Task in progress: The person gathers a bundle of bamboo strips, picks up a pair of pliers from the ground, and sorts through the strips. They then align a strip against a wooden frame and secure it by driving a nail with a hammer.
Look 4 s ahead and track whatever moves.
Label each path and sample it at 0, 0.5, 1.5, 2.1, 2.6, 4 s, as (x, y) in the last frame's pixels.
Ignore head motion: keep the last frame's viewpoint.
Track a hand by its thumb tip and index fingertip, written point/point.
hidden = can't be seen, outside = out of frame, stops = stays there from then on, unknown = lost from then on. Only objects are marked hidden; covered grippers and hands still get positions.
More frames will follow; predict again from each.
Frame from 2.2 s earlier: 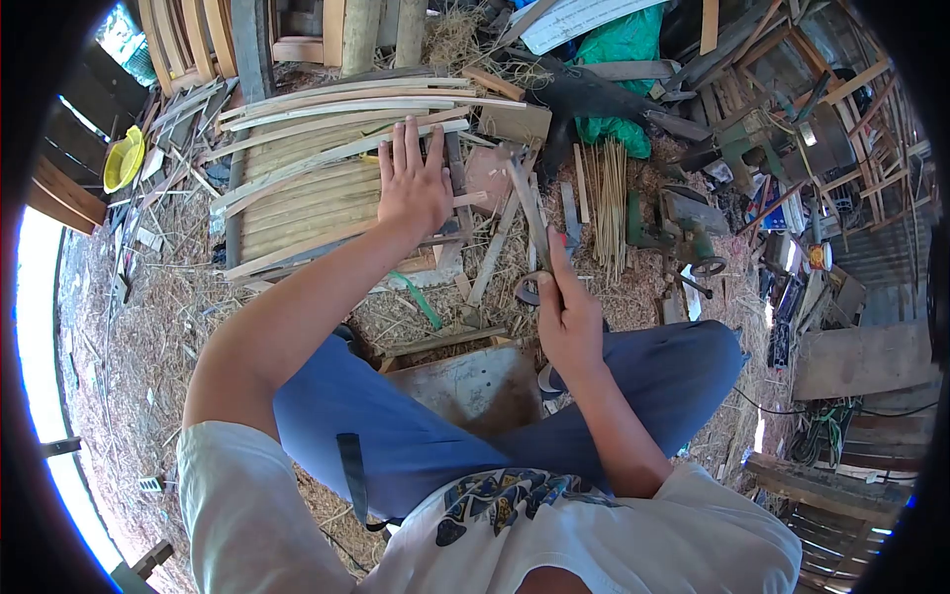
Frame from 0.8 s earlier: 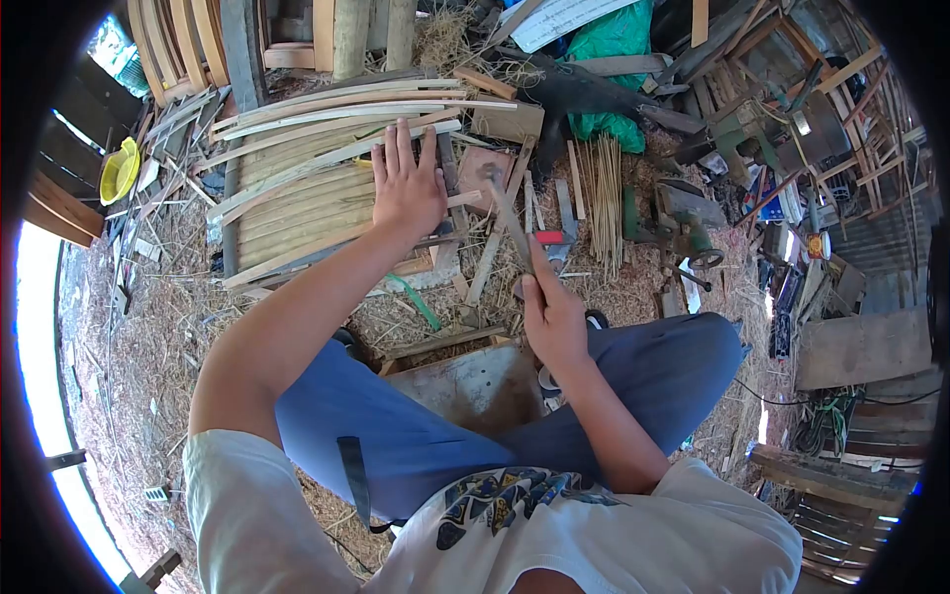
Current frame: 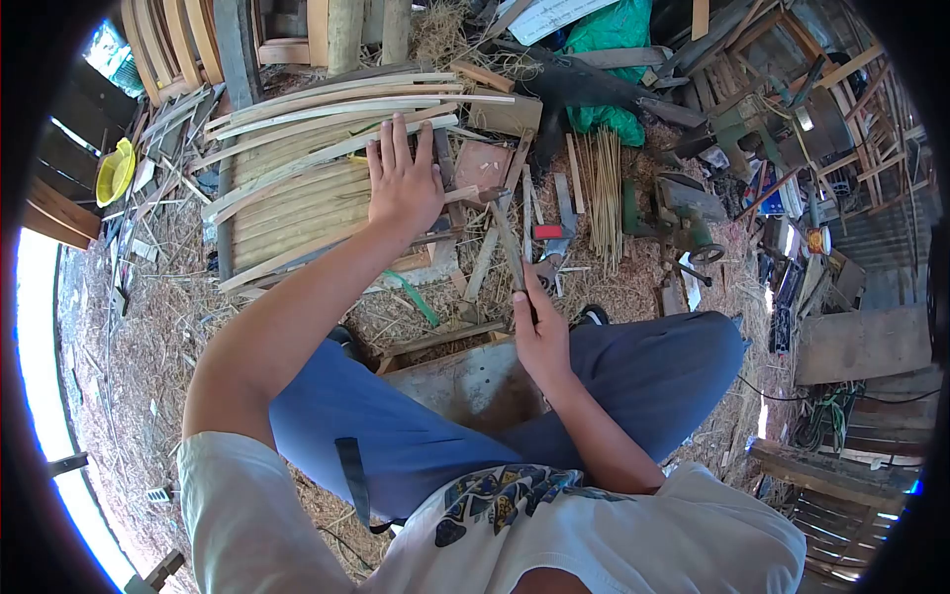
wooden-handled hammer: (509, 247) (503, 246) (505, 243) (511, 226) stops
right hand: (518, 298)/(527, 263) (512, 296)/(520, 261) (516, 289)/(524, 255) (533, 271)/(532, 244) (528, 282)/(534, 245) (525, 281)/(533, 242)

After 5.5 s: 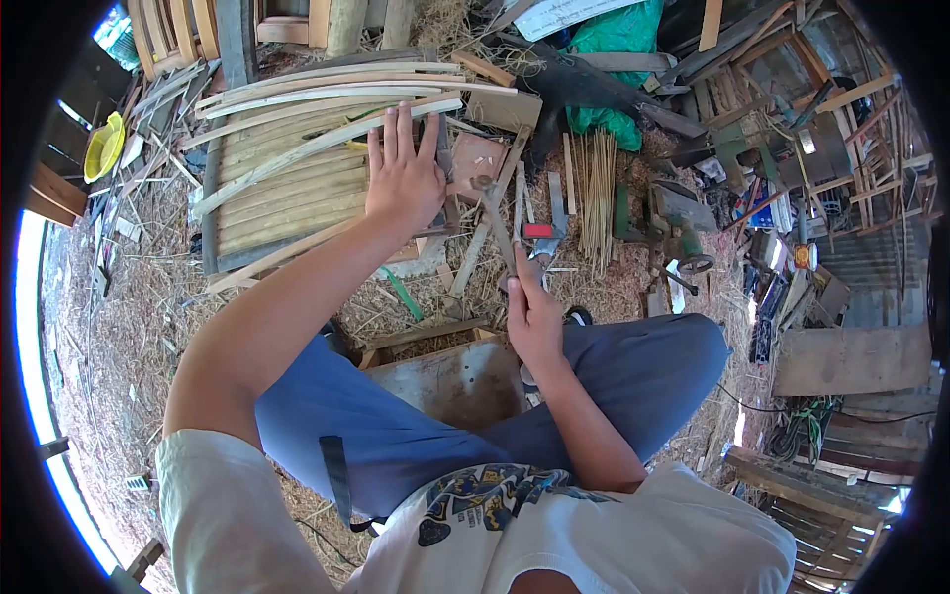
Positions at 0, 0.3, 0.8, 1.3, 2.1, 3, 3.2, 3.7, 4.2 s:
wooden-handled hammer: (500, 233) (506, 231) (505, 230) (503, 233) (524, 212) (507, 233) (501, 235) (528, 221) (546, 204)
right hand: (514, 286)/(523, 246) (514, 287)/(525, 247) (513, 287)/(523, 246) (515, 285)/(525, 244) (526, 273)/(538, 228) (523, 289)/(530, 251) (523, 285)/(528, 249) (531, 279)/(539, 242) (526, 247)/(536, 230)

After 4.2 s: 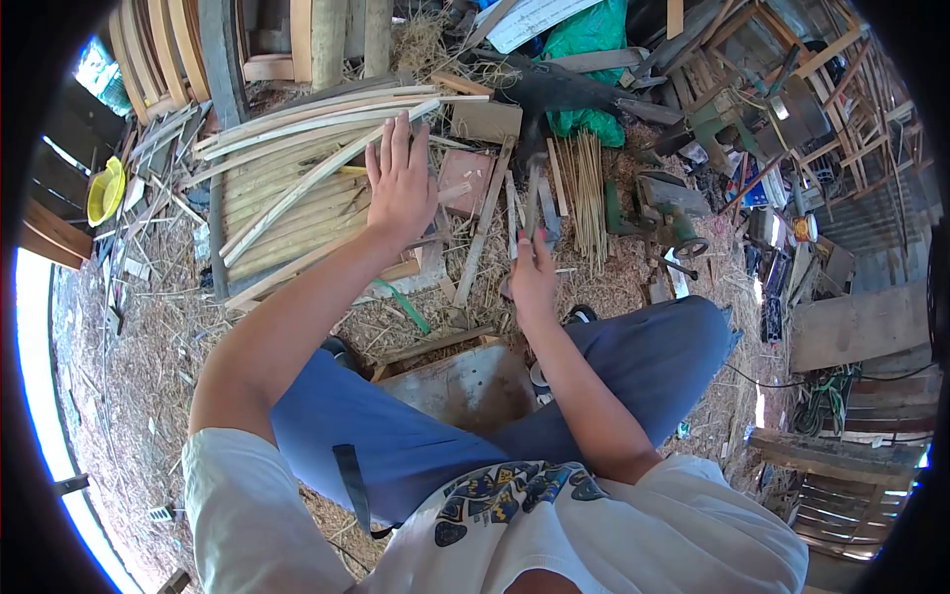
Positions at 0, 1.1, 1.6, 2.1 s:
pair of pale curved bamboo strips: (319, 168) (356, 143) (330, 135) (331, 166)
long tan bamboo strip: (341, 242) (169, 353) (169, 353) hidden
yellow-handled pliers: (353, 169) (353, 169) (325, 161) (371, 172)
left hand: (423, 173)/(421, 126) (284, 183)/(286, 181) (255, 183)/(255, 189) (289, 185)/(271, 187)
right hand: (517, 249)/(525, 232) (424, 174)/(423, 156) (352, 160)/(362, 150) (361, 133)/(377, 120)

